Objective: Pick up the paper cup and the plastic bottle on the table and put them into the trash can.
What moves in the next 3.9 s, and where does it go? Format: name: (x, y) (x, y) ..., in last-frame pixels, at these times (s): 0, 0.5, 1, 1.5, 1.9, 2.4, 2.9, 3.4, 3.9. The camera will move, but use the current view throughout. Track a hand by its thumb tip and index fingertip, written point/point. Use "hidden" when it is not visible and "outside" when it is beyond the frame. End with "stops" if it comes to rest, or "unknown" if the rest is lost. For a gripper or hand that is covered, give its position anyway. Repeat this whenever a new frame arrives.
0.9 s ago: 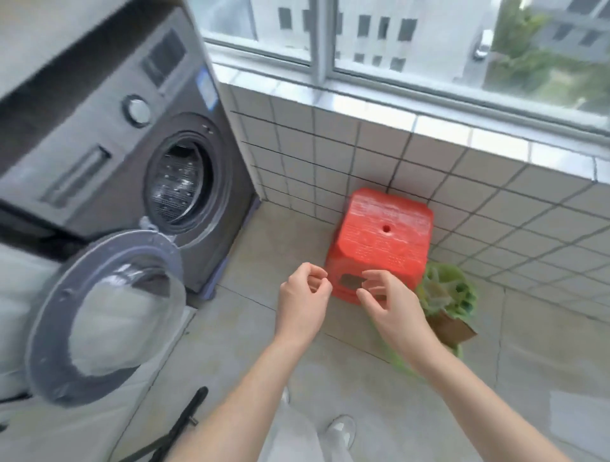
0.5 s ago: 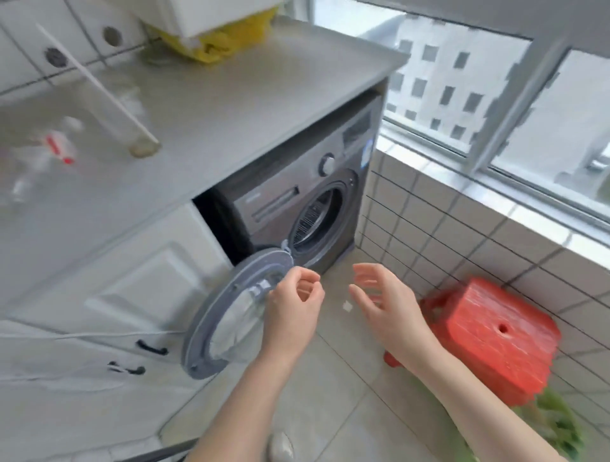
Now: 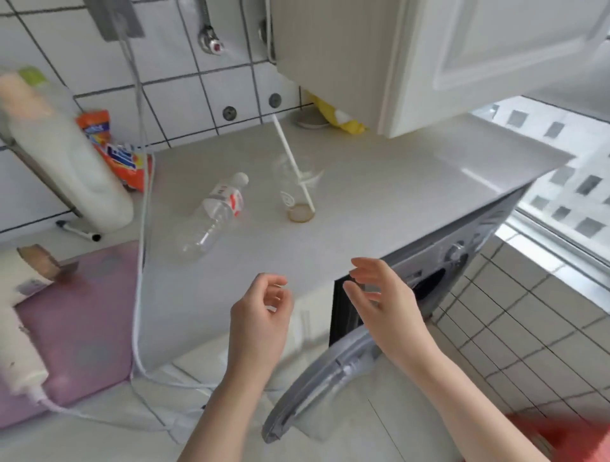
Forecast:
clear plastic water bottle with red and white label: (214, 213) (220, 209) (218, 212) (240, 220) (322, 271) (600, 434) outside outside outside
clear lidded cup with white straw: (297, 189) (297, 189) (297, 179) (319, 194) (417, 284) outside hidden outside outside
left hand: (286, 291)/(288, 286) (222, 213)/(210, 197) (231, 208)/(202, 198) (252, 220)/(223, 207) (339, 291)/(309, 258) outside outside outside outside
right hand: (347, 282)/(351, 259) (292, 205)/(324, 174) (285, 196)/(304, 168) (301, 214)/(321, 172) (393, 307)/(429, 247) outside unknown

